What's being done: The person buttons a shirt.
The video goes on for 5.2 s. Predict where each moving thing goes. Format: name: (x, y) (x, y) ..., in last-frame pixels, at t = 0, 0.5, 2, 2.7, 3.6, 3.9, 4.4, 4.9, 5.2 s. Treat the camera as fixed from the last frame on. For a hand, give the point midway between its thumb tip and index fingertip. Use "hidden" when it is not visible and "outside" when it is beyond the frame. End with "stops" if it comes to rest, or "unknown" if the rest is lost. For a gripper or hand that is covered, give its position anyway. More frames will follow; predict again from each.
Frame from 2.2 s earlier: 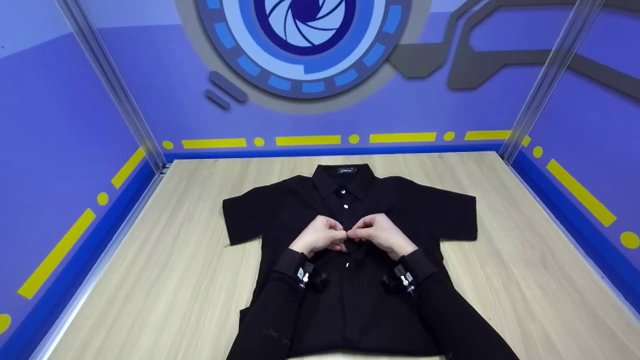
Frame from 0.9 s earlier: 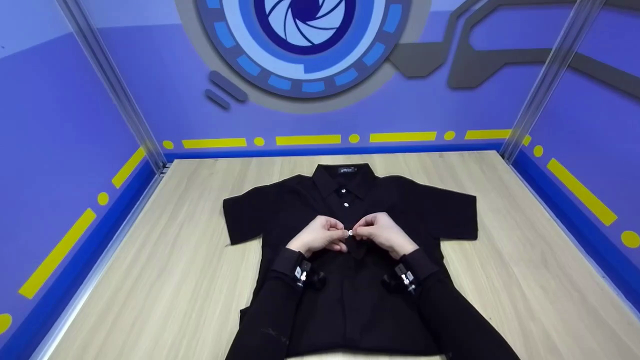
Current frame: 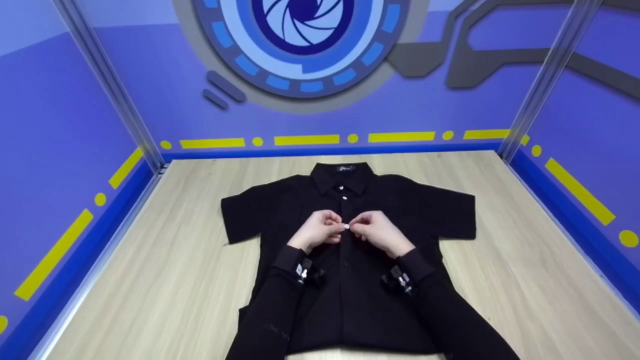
left hand: (347, 229) (346, 225) (348, 246) (350, 257) (347, 252) (350, 252) stops
right hand: (354, 231) (343, 260) (356, 254) stops

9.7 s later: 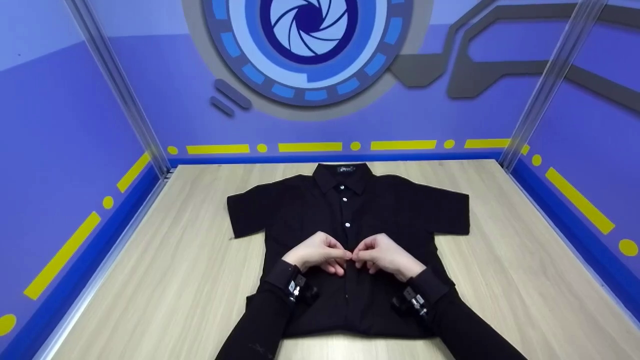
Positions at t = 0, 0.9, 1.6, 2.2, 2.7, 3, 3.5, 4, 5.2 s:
black short-sleeved button-up shirt: (349, 245) (349, 245) (348, 245) (348, 246) (348, 245) (348, 245) (348, 246) (348, 246) (343, 229)
left hand: (353, 261) (352, 263) (352, 263) (350, 263) (351, 261) (350, 262) (349, 262) (350, 262) (346, 242)
right hand: (357, 262) (355, 262) (355, 262) (356, 261) (354, 259) (354, 261) (354, 262) (357, 261) (351, 280)

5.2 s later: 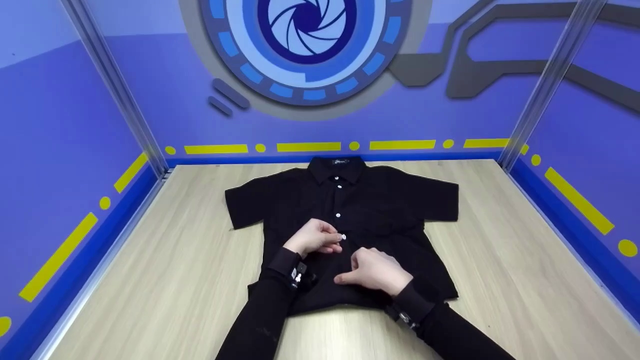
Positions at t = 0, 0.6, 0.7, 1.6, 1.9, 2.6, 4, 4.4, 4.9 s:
left hand: (345, 243) (349, 251) (349, 258) (347, 283) (348, 275) stops

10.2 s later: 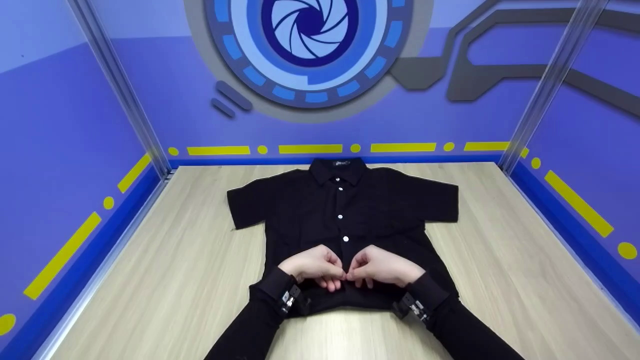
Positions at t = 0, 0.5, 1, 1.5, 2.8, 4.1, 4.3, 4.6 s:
left hand: (348, 281) (346, 281) (346, 281) (347, 282) (349, 282) (349, 289) (349, 294) (338, 285)
right hand: (352, 282) (352, 282) (352, 282) (353, 281) (357, 283) (382, 255) (401, 247) (412, 251)

